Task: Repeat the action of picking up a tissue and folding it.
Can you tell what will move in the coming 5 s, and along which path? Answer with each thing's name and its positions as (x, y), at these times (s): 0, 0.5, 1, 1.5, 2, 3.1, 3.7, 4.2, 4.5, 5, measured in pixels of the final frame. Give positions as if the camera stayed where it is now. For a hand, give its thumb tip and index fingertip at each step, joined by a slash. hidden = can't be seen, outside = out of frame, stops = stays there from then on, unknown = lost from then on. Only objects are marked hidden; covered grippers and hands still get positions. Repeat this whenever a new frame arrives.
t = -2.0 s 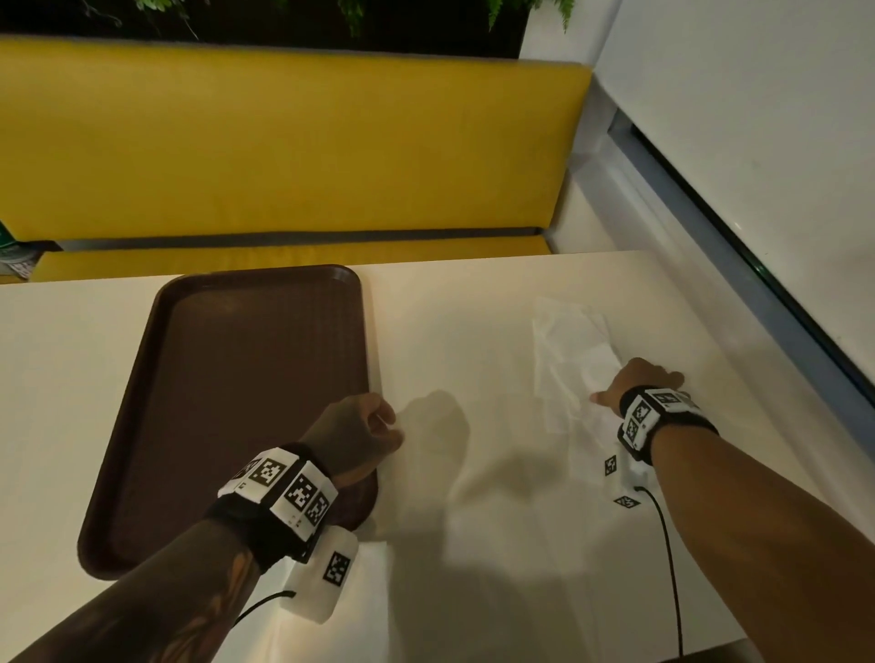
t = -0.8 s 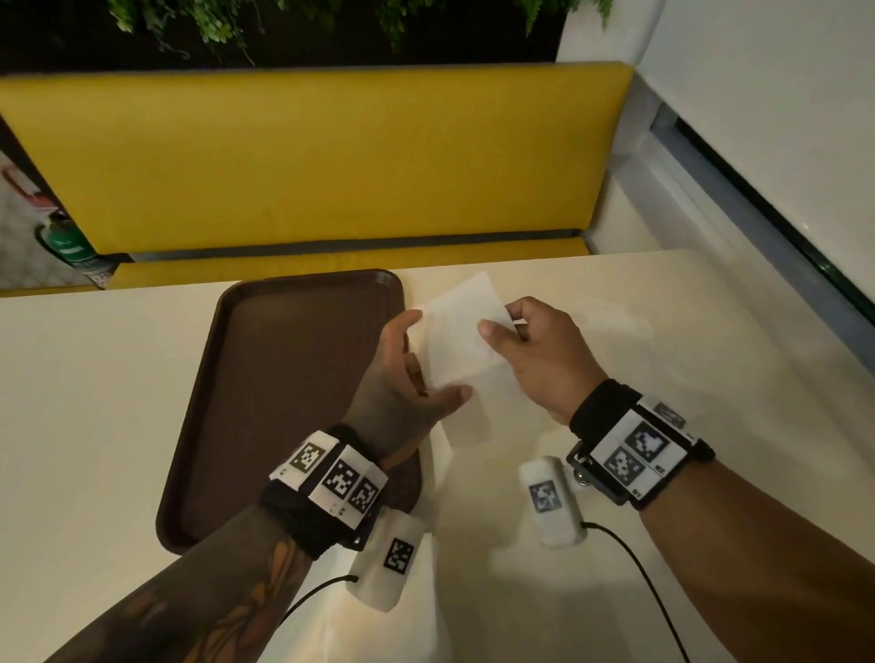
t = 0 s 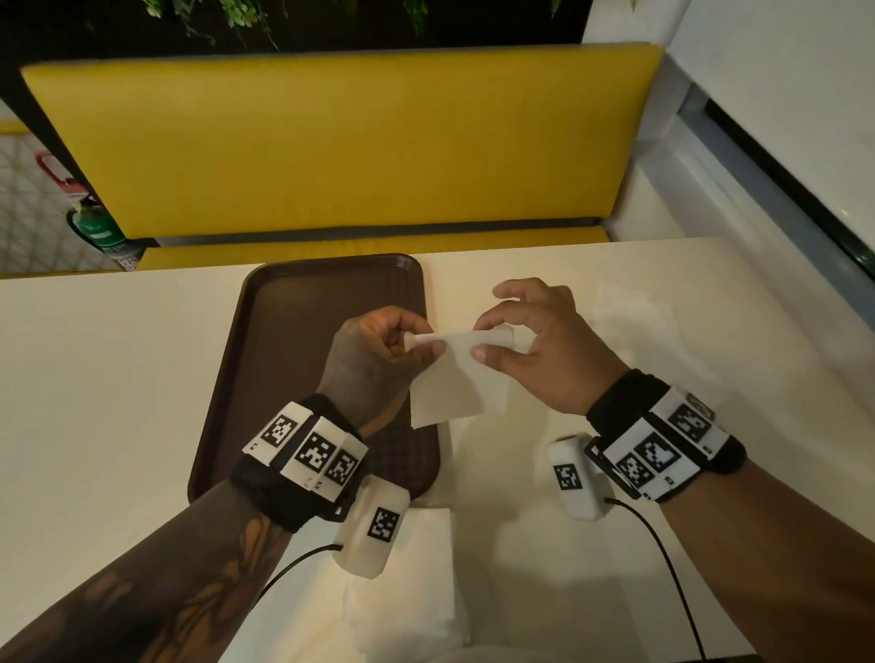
white tissue: (459, 375) (455, 399) (407, 529) (408, 568) hidden hidden hidden hidden hidden hidden
white tissue: hidden hidden (664, 454) (664, 454) (664, 454) (665, 415) (587, 381) (550, 388) (532, 367) (529, 370)
left hand: (439, 343)/(428, 334) (415, 348)/(414, 349) (384, 482)/(378, 457) (397, 542)/(391, 497) (415, 548)/(417, 525) (512, 402)/(501, 396) (512, 335)/(502, 343) (520, 361)/(488, 296) (503, 358)/(483, 295) (474, 346)/(474, 334)
right hand: (476, 353)/(478, 341) (482, 346)/(482, 354) (440, 491)/(447, 481) (420, 537)/(426, 496) (401, 571)/(400, 536) (652, 418)/(678, 413) (583, 366)/(601, 334) (566, 362)/(554, 363) (564, 339)/(554, 349) (557, 352)/(535, 349)

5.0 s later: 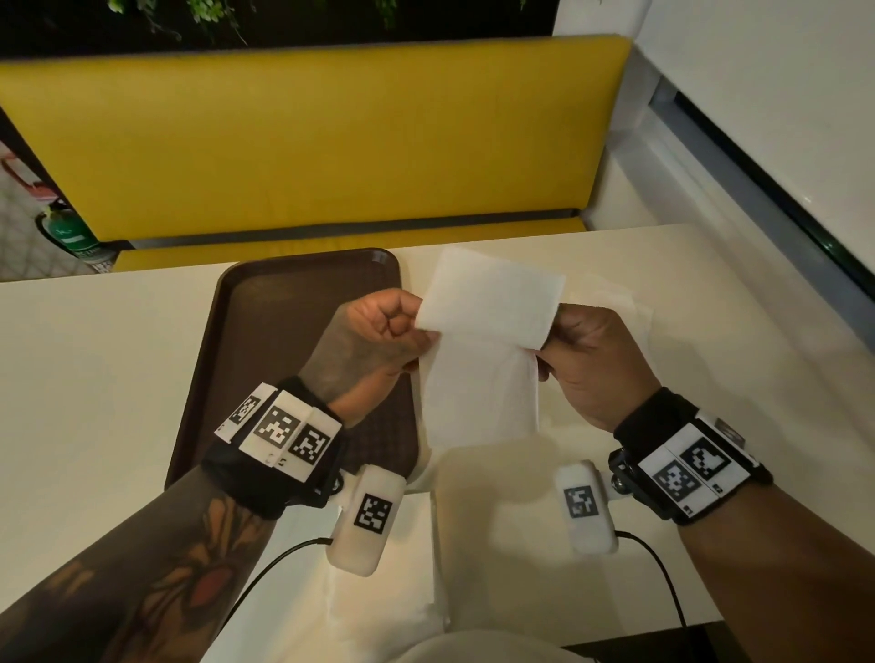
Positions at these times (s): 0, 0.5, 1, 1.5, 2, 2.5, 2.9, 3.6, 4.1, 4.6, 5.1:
white tissue: (484, 349) (474, 367) (439, 399) (371, 559) (373, 573) hidden hidden hidden hidden hidden hidden
white tissue: hidden hidden hidden (613, 352) (613, 352) (613, 352) (613, 352) (599, 335) (471, 292) (476, 349) (476, 356)
left hand: (439, 331)/(439, 319) (415, 341)/(445, 334) (411, 365)/(403, 328) (353, 504)/(355, 500) (375, 553)/(368, 513) (410, 469)/(404, 463) (469, 380)/(460, 376) (491, 372)/(482, 367) (491, 313)/(501, 325) (459, 335)/(444, 311) (454, 330)/(444, 310)
right hand: (523, 335)/(501, 332) (496, 334)/(486, 328) (468, 363)/(474, 355) (403, 518)/(405, 508) (401, 551)/(402, 508) (471, 431)/(494, 432) (605, 367)/(663, 369) (586, 354)/(620, 349) (472, 381)/(471, 331) (492, 333)/(512, 271) (494, 324)/(495, 319)

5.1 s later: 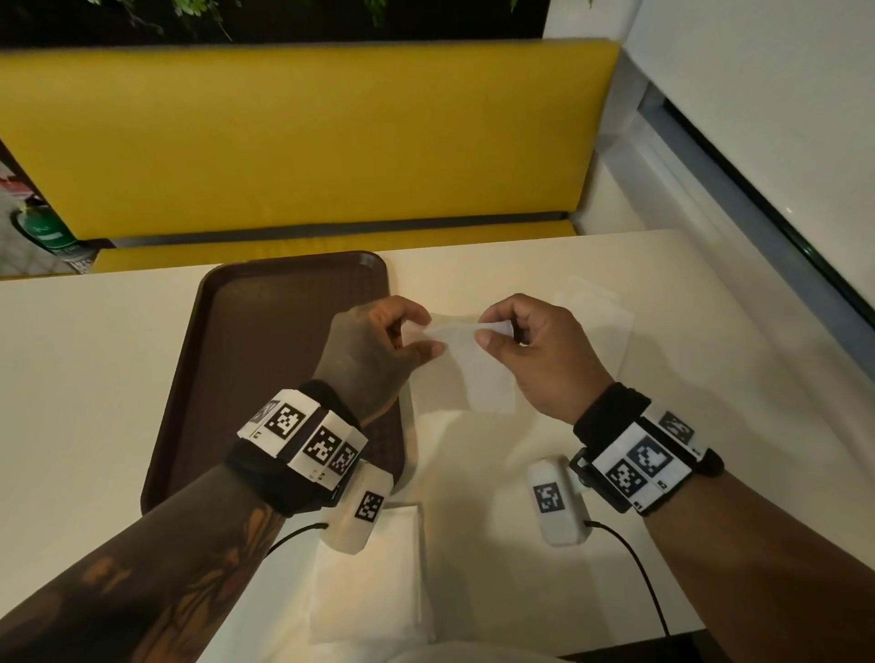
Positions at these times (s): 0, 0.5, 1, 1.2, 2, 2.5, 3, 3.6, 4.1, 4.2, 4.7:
white tissue: (462, 366) (457, 369) (375, 512) (366, 565) hidden hidden hidden hidden hidden hidden hidden
white tissue: (603, 332) (603, 332) (603, 332) (603, 332) (603, 332) (603, 332) (569, 333) (476, 291) (444, 331) (456, 329) (401, 389)
left hand: (440, 340)/(430, 319) (421, 335)/(415, 328) (350, 483)/(344, 440) (344, 537)/(340, 495) (390, 477)/(393, 478) (469, 391)/(464, 378) (481, 361)/(471, 359) (457, 319)/(453, 287) (443, 322)/(432, 304) (443, 328)/(431, 319) (411, 335)/(407, 332)
right hand: (481, 333)/(482, 328) (472, 341)/(474, 340) (401, 505)/(400, 459) (387, 557)/(387, 506) (415, 471)/(429, 475) (568, 363)/(603, 379) (553, 346)/(570, 346) (510, 313)/(535, 260) (477, 337)/(480, 331) (481, 329)/(483, 325) (447, 352)/(461, 355)

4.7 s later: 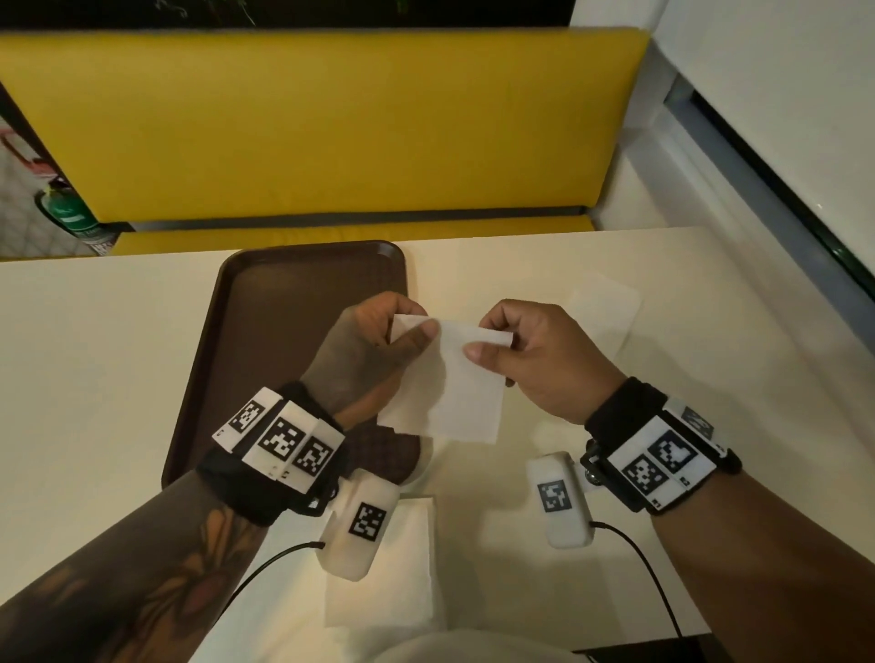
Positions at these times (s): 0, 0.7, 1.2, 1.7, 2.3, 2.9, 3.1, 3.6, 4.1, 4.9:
white tissue: (448, 379) (377, 547) (381, 562) hidden hidden hidden hidden hidden hidden hidden
white tissue: (604, 310) (604, 310) (604, 310) (604, 310) (577, 318) (537, 332) (519, 337) (496, 336) (487, 336) (356, 563)
left hand: (432, 327)/(428, 323) (360, 529)/(349, 479) (386, 544)/(389, 510) (485, 396)/(480, 390) (494, 372)/(487, 361) (514, 357)/(508, 330) (481, 329)/(482, 315) (466, 336)/(420, 261) (454, 316)/(445, 313) (354, 513)/(349, 479)
right hand: (468, 345)/(482, 348) (392, 513)/(406, 492) (383, 551)/(382, 538) (564, 377)/(571, 347) (570, 335)/(572, 332) (544, 293)/(534, 291) (542, 285)/(529, 313) (506, 334)/(537, 266) (505, 319)/(508, 320) (402, 504)/(409, 484)

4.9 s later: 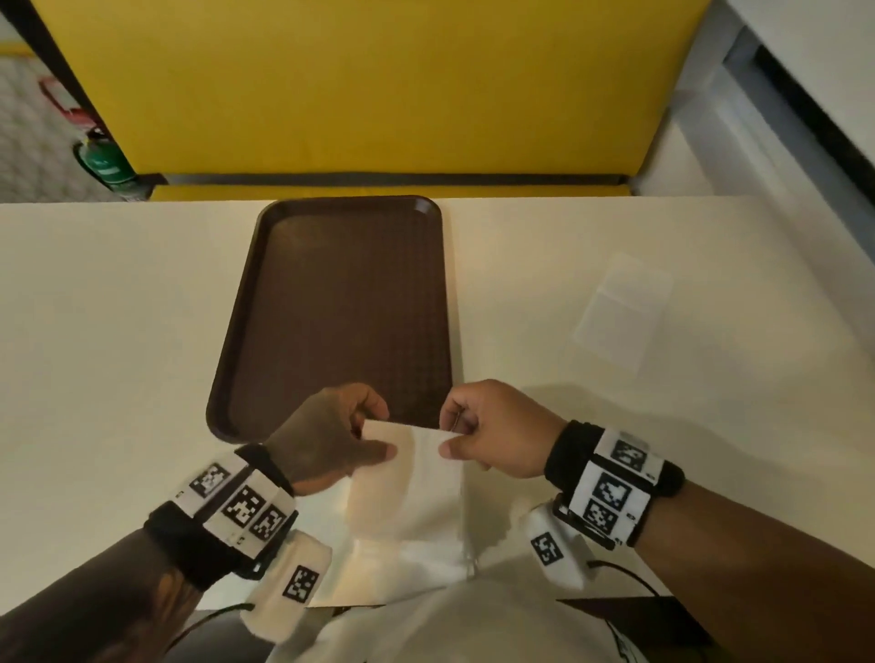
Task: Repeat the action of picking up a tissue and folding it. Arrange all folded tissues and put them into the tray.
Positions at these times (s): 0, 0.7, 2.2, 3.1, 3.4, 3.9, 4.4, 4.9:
white tissue: (409, 483) (414, 499) hidden hidden hidden hidden hidden hidden
white tissue: (622, 312) (622, 312) (553, 311) (500, 287) (478, 301) (435, 406) (415, 498) hidden
stack of folded white tissues: (407, 558) (407, 558) (407, 558) (407, 558) (407, 558) (407, 558) (407, 558) (416, 518)
left hand: (393, 451)/(388, 419) (418, 472)/(420, 450) (533, 327)/(540, 299) (476, 261)/(469, 249) (453, 261)/(447, 255) (413, 384)/(410, 351) (406, 484)/(382, 443) (414, 507)/(381, 497)
right hand: (439, 446)/(446, 429) (430, 478)/(436, 479) (567, 250)/(566, 229) (533, 271)/(535, 270) (520, 272)/(524, 274) (471, 369)/(479, 365) (437, 471)/(451, 449) (421, 511)/(445, 495)

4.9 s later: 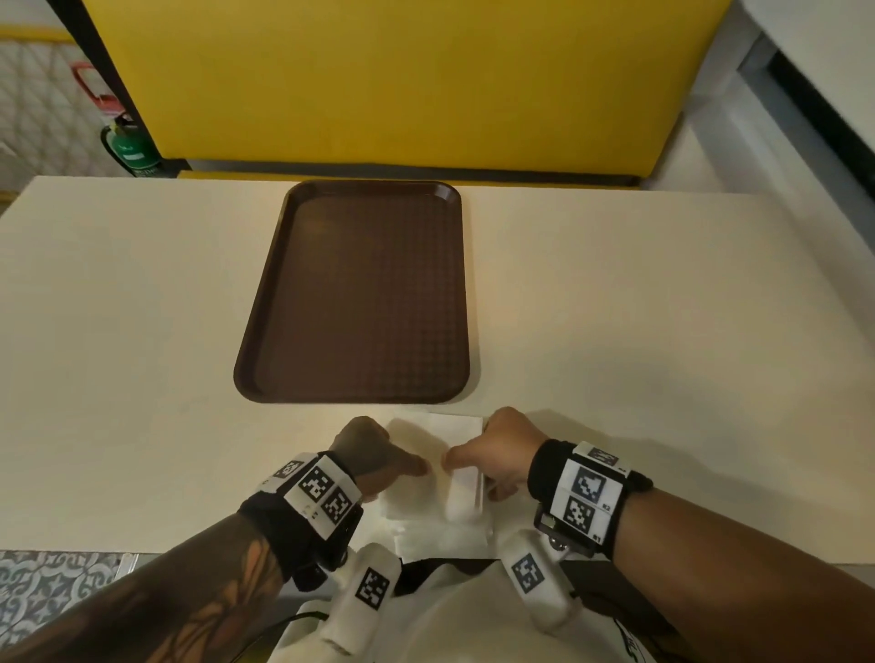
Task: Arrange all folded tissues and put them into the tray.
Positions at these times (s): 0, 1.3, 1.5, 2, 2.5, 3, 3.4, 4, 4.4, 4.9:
stack of folded white tissues: (433, 476) (433, 462) (430, 457) (432, 439) (432, 440) (438, 464) (436, 454) (415, 386) (402, 346) (399, 318)
left hand: (432, 464)/(399, 457) (431, 459)/(413, 429) (435, 457)/(419, 429) (430, 447)/(417, 442) (424, 452)/(420, 438) (431, 478)/(434, 462) (431, 467)/(436, 438) (411, 396)/(417, 374) (403, 358)/(401, 334) (388, 310)/(388, 292)
right hand: (440, 465)/(462, 455) (438, 462)/(450, 440) (438, 457)/(442, 435) (442, 446)/(439, 413) (459, 361)/(463, 409) (471, 444)/(479, 445) (464, 428)/(451, 423) (447, 333)/(427, 362) (437, 288)/(396, 314) (405, 308)/(397, 294)

